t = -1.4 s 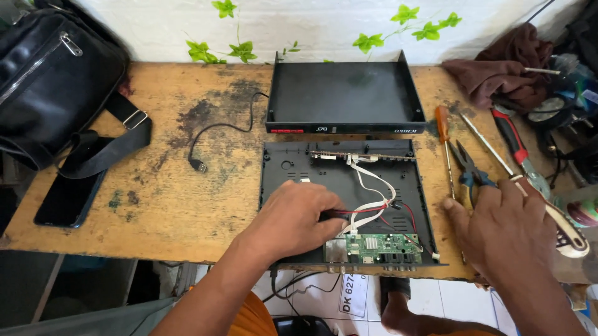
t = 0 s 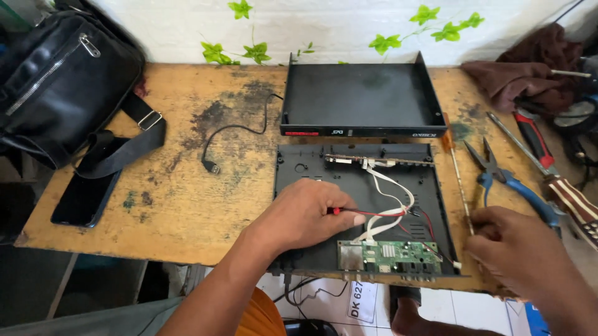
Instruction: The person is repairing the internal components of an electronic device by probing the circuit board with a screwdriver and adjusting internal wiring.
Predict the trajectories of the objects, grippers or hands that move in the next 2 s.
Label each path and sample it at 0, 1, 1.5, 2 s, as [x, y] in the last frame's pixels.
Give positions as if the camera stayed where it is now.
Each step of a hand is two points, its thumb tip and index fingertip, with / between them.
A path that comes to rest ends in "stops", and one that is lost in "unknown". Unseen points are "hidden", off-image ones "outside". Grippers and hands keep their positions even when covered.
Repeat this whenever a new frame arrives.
thin orange-handled screwdriver: [459, 177] [421, 310] [418, 309] [415, 308]
red and black wire with red connector: [374, 214] [375, 202] stops
left hand: [361, 216]/[353, 218] [357, 197]/[358, 200] stops
right hand: [475, 245]/[467, 227] [446, 318]/[434, 308] [457, 290]/[452, 296] [432, 318]/[429, 311]

